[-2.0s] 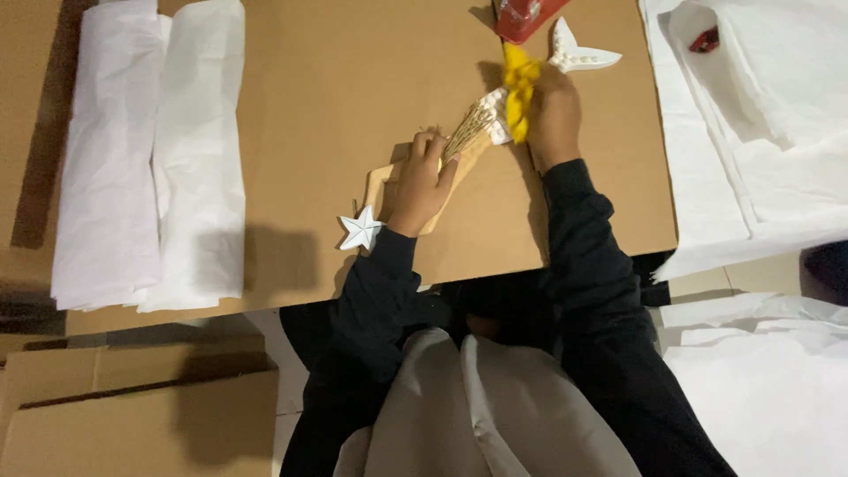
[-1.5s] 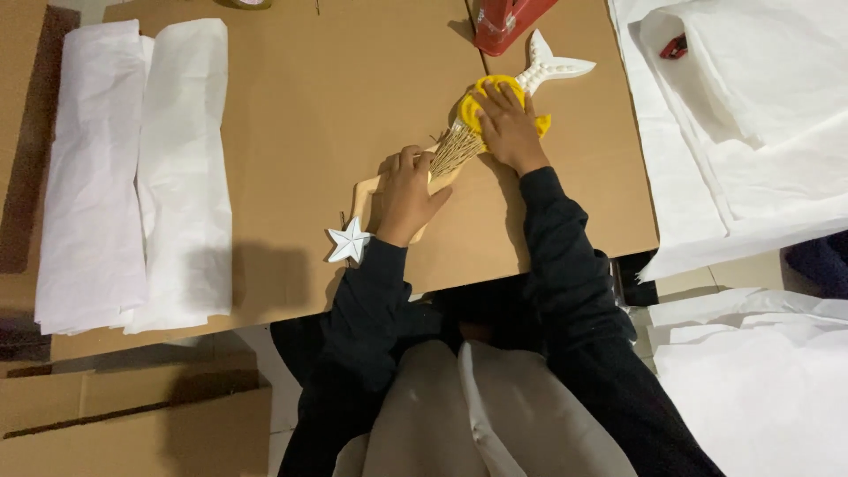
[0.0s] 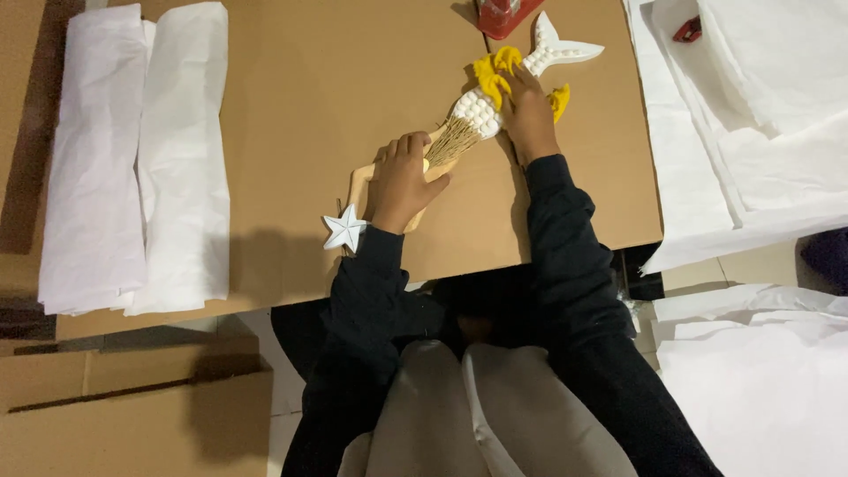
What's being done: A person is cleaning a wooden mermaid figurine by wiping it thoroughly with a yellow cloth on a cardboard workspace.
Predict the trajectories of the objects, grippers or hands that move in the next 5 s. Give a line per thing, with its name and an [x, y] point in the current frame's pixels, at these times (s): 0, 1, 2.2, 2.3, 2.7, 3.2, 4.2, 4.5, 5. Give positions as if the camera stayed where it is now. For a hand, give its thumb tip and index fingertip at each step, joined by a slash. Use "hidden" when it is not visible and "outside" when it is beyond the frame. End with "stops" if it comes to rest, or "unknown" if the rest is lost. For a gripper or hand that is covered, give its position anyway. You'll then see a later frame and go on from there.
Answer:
wooden mermaid figurine: [464, 127] [430, 156] stops
yellow cloth: [511, 82] [489, 107] [546, 66] [546, 60] [556, 83] [546, 51] [563, 92] [564, 93] [553, 67]
left hand: [447, 177]/[429, 146] [407, 193]/[393, 153] [407, 189]/[396, 149] [404, 189]/[394, 150] [406, 189]/[397, 153] [400, 185]/[394, 148] stops
right hand: [503, 92]/[500, 69] [478, 113]/[483, 113] [540, 64]/[546, 49] [540, 56]/[547, 39] [548, 77]/[555, 66] [538, 54]/[538, 40] [575, 114]/[568, 109] [580, 105]/[577, 97] [572, 29]/[569, 31]

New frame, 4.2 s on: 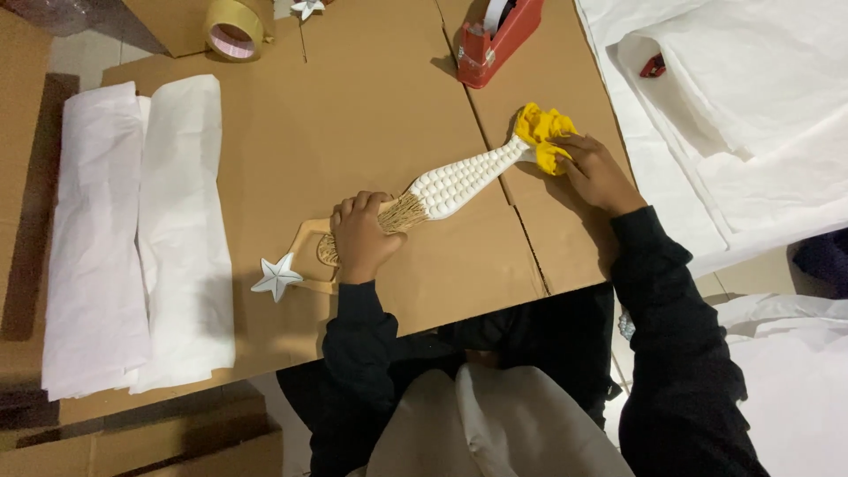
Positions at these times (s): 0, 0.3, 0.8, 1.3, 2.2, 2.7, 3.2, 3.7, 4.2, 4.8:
yellow cloth: [545, 135] [546, 135] [532, 110] [586, 90] [540, 94] [546, 99] [543, 100] [544, 100] [552, 88] [533, 121]
right hand: [558, 155]/[551, 150] [562, 146]/[559, 137] [546, 76]/[543, 77] [632, 63]/[648, 61] [522, 113]/[519, 107] [505, 137]/[503, 132] [568, 83]/[571, 86] [556, 85]/[580, 61] [580, 89]/[567, 83] [501, 133]/[519, 102]

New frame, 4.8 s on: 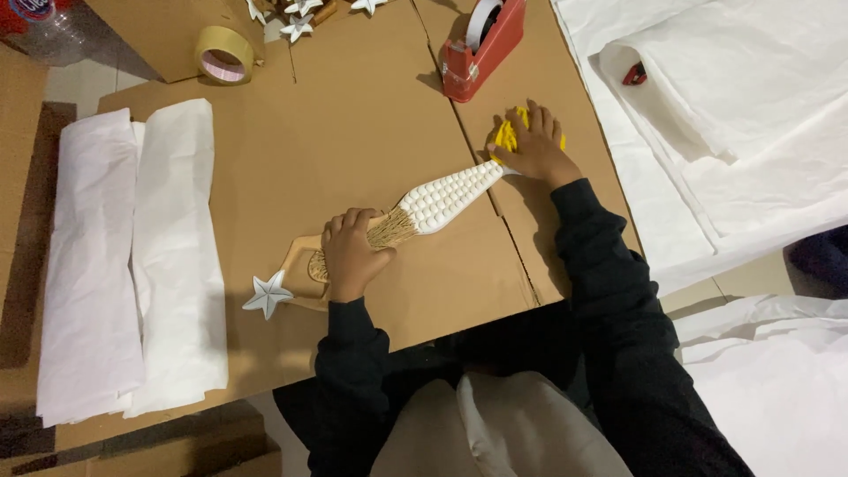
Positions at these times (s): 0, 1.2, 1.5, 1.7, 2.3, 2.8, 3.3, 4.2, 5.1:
yellow cloth: [522, 133] [527, 121] [522, 144] [518, 141] [520, 144] [514, 127] [529, 153] [474, 170] [461, 189]
right hand: [491, 146]/[508, 114] [529, 129]/[538, 94] [522, 147]/[523, 133] [522, 142]/[520, 130] [525, 147]/[520, 134] [518, 130]/[518, 118] [532, 156]/[527, 147] [476, 177]/[469, 157] [471, 197]/[463, 180]

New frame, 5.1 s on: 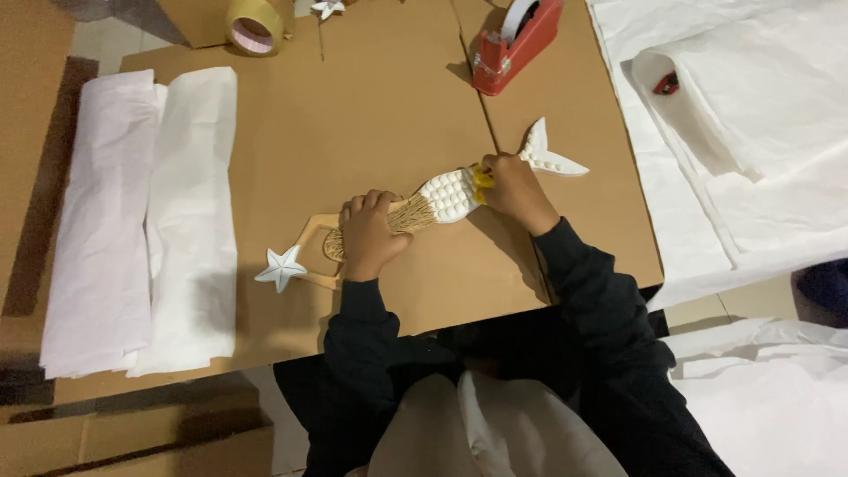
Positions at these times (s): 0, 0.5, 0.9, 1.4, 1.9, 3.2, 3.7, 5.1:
yellow cloth: [482, 183] [481, 181] [483, 163] [474, 185] [456, 170] [462, 174] [451, 177] [433, 178]
right hand: [491, 192]/[485, 174] [491, 190]/[482, 173] [476, 158]/[482, 145] [481, 199]/[476, 181] [460, 186]/[456, 165] [460, 173]/[461, 158] [460, 190]/[455, 175] [435, 191]/[433, 164]

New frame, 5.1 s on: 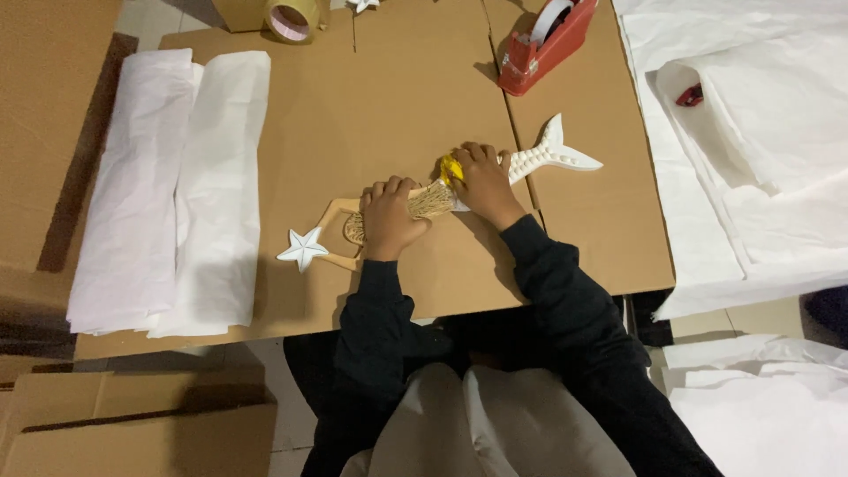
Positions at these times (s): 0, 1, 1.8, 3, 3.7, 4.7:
yellow cloth: [453, 170] [469, 197] [467, 201] [486, 165] [448, 187] [454, 184]
right hand: [454, 183]/[454, 156] [470, 227]/[460, 203] [478, 207]/[471, 189] [478, 169]/[473, 155] [453, 209]/[441, 186] [459, 192]/[444, 171]

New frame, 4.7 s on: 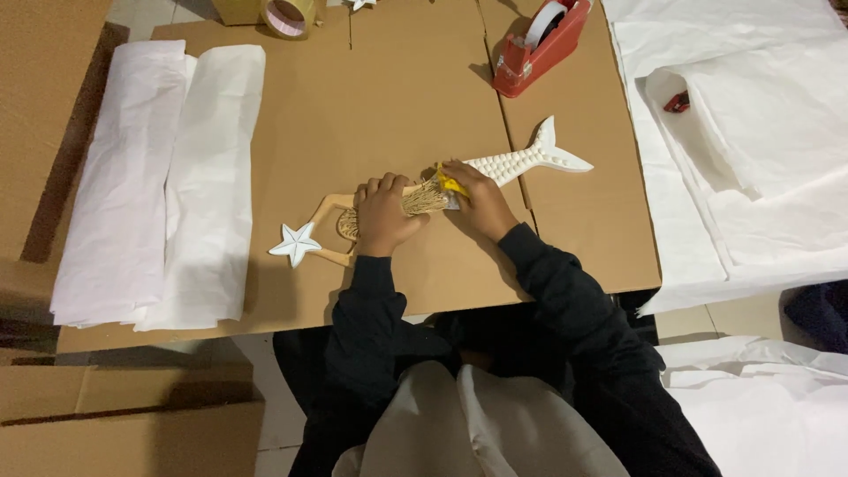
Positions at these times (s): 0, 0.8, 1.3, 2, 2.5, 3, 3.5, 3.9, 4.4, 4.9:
yellow cloth: [449, 183] [449, 173] [455, 196] [515, 183] [492, 188] [475, 190] [484, 188] [479, 193] [482, 192] [474, 184]
left hand: [431, 219]/[408, 189] [430, 219]/[407, 191] [431, 219]/[405, 189] [424, 221]/[405, 189] [412, 214]/[408, 174] stops
right hand: [454, 190]/[439, 169] [456, 195]/[449, 166] [447, 210]/[453, 187] [526, 175]/[524, 159] [491, 181]/[504, 170] [472, 198]/[479, 178] [476, 194]/[488, 178] [472, 199]/[483, 181] [477, 191]/[487, 177] [470, 189]/[482, 176]

